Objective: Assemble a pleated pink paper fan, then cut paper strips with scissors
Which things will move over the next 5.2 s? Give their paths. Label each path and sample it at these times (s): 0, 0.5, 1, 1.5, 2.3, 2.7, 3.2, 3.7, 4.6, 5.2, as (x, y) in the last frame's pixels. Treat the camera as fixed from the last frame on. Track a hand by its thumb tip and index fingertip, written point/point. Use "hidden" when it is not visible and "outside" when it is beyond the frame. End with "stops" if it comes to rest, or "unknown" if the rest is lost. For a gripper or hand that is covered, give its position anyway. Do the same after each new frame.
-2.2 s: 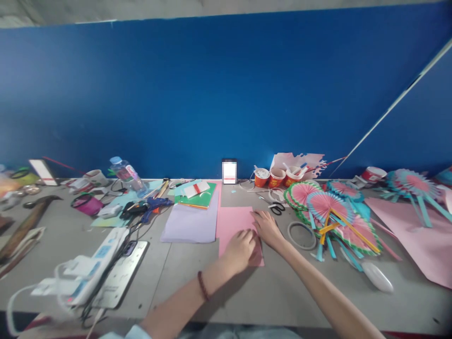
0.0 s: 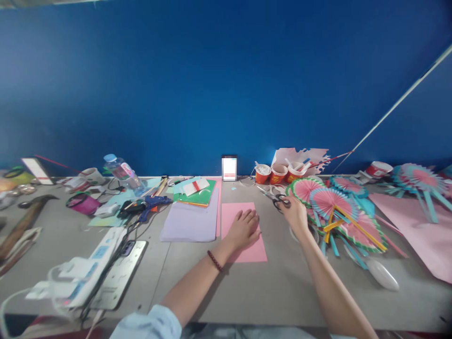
black-handled scissors: (276, 198) (270, 198) (260, 198) (259, 198) (255, 196) (254, 199) (254, 198) (256, 196) (253, 197) (263, 199)
right hand: (278, 203)/(280, 201) (269, 201)/(266, 205) (257, 205)/(260, 206) (258, 203)/(257, 203) (256, 201)/(255, 201) (257, 203)/(255, 202) (257, 203)/(255, 202) (258, 201)/(256, 199) (254, 202)/(253, 201) (260, 205)/(264, 211)

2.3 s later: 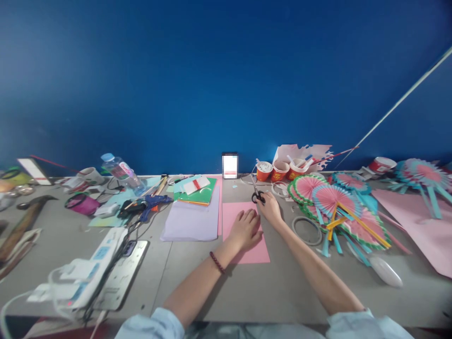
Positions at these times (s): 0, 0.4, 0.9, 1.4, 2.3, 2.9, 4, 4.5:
pink paper sheet: (245, 232) (245, 232) (245, 232) (245, 232) (245, 232) (249, 238) (250, 242) (252, 242)
black-handled scissors: (257, 194) (256, 197) (256, 196) (258, 194) (255, 195) (265, 197) (260, 208) (285, 215)
left hand: (262, 233)/(263, 217) (262, 232)/(262, 217) (261, 233)/(262, 217) (261, 232)/(262, 217) (261, 233)/(261, 219) (261, 230)/(261, 217) (256, 214)/(260, 220) (259, 227)/(258, 222)
right hand: (258, 199)/(256, 199) (259, 201)/(256, 200) (259, 201)/(256, 200) (260, 199)/(258, 197) (256, 200)/(255, 199) (261, 203)/(266, 209) (264, 216)/(270, 206) (277, 212)/(275, 212)

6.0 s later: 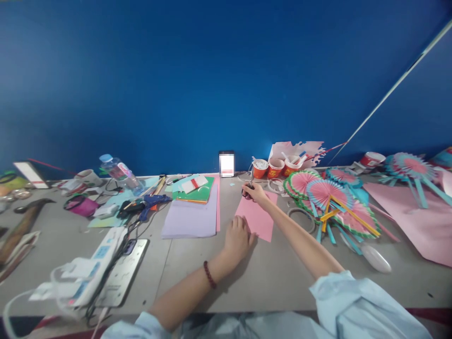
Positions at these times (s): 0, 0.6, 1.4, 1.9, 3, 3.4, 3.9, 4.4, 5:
black-handled scissors: (248, 188) (235, 204) (236, 199) (241, 188) (246, 177) (247, 176) (246, 182) (236, 204) (233, 202)
left hand: (253, 233)/(244, 217) (245, 236)/(243, 224) (243, 236)/(244, 226) (244, 235)/(244, 225) (245, 235)/(244, 225) (245, 236)/(243, 225) (244, 234)/(242, 224) stops
right hand: (241, 186)/(244, 191) (229, 206)/(232, 210) (230, 202)/(232, 205) (235, 191)/(238, 195) (240, 180)/(243, 183) (241, 178)/(243, 180) (239, 182)/(242, 186) (230, 206)/(232, 211) (227, 207)/(231, 210)

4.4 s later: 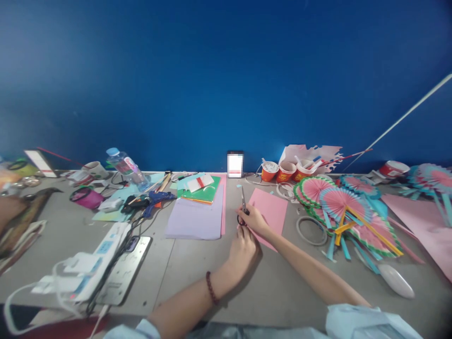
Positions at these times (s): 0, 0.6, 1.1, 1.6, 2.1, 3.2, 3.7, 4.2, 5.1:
black-handled scissors: (244, 208) (241, 206) (245, 202) (250, 192) (255, 184) (257, 179) (259, 179) (272, 202) (292, 213)
left hand: (246, 240)/(248, 228) (248, 240)/(248, 227) (247, 240)/(248, 229) (249, 241)/(248, 231) (249, 241)/(248, 230) (250, 241)/(248, 230) (254, 236)/(249, 236) (249, 231)/(249, 222) (238, 228)/(248, 217)
right hand: (237, 210)/(240, 215) (234, 210)/(238, 214) (238, 204)/(241, 207) (244, 194)/(246, 197) (249, 186)/(251, 188) (252, 181)/(254, 182) (255, 181)/(256, 182) (273, 195)/(270, 197) (294, 206)/(292, 205)

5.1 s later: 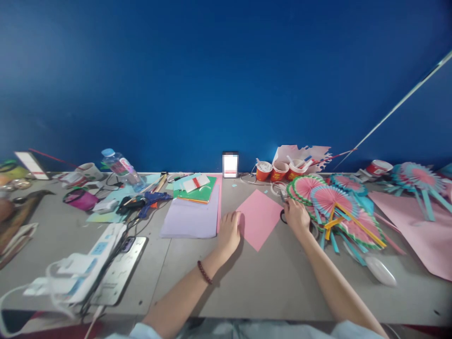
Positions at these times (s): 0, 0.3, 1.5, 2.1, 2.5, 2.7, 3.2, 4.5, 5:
pink paper sheet: (259, 218) (260, 219) (256, 222) (254, 228) (253, 228) (255, 229) (245, 219) (239, 210) (233, 210)
left hand: (233, 226)/(243, 214) (244, 224)/(238, 210) (234, 221)/(236, 216) (246, 226)/(238, 213) (244, 222)/(238, 211) (237, 217)/(239, 212) (235, 203)/(242, 205) (226, 199)/(231, 204) (228, 200)/(234, 205)
right hand: (286, 204)/(285, 203) (287, 204)/(283, 202) (260, 214)/(261, 204) (257, 216)/(260, 202) (259, 215)/(259, 201) (264, 211)/(262, 201) (257, 197)/(252, 197) (272, 196)/(269, 196) (265, 193)/(261, 186)

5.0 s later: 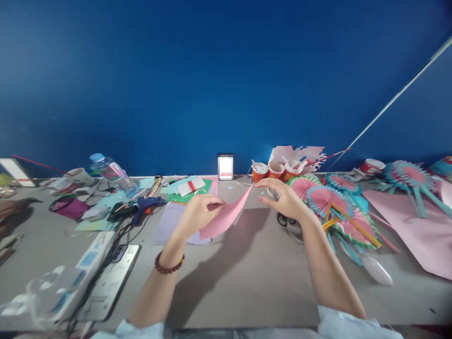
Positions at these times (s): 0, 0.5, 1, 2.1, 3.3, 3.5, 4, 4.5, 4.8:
pink paper sheet: (226, 216) (237, 215) (239, 214) (249, 205) (236, 219) (236, 215) (232, 210) (237, 216) (237, 214)
left hand: (222, 205)/(227, 210) (227, 207)/(231, 211) (230, 210)/(232, 212) (205, 194)/(207, 190) (223, 208)/(226, 215) (212, 202)/(217, 208) (218, 204)/(223, 211) (231, 211)/(231, 219) (232, 211)/(233, 216)
right hand: (259, 197)/(255, 189) (244, 204)/(243, 209) (242, 207)/(242, 211) (262, 196)/(260, 199) (250, 208)/(247, 210) (260, 203)/(257, 205) (250, 202)/(245, 196) (243, 208)/(241, 211) (243, 208)/(242, 211)

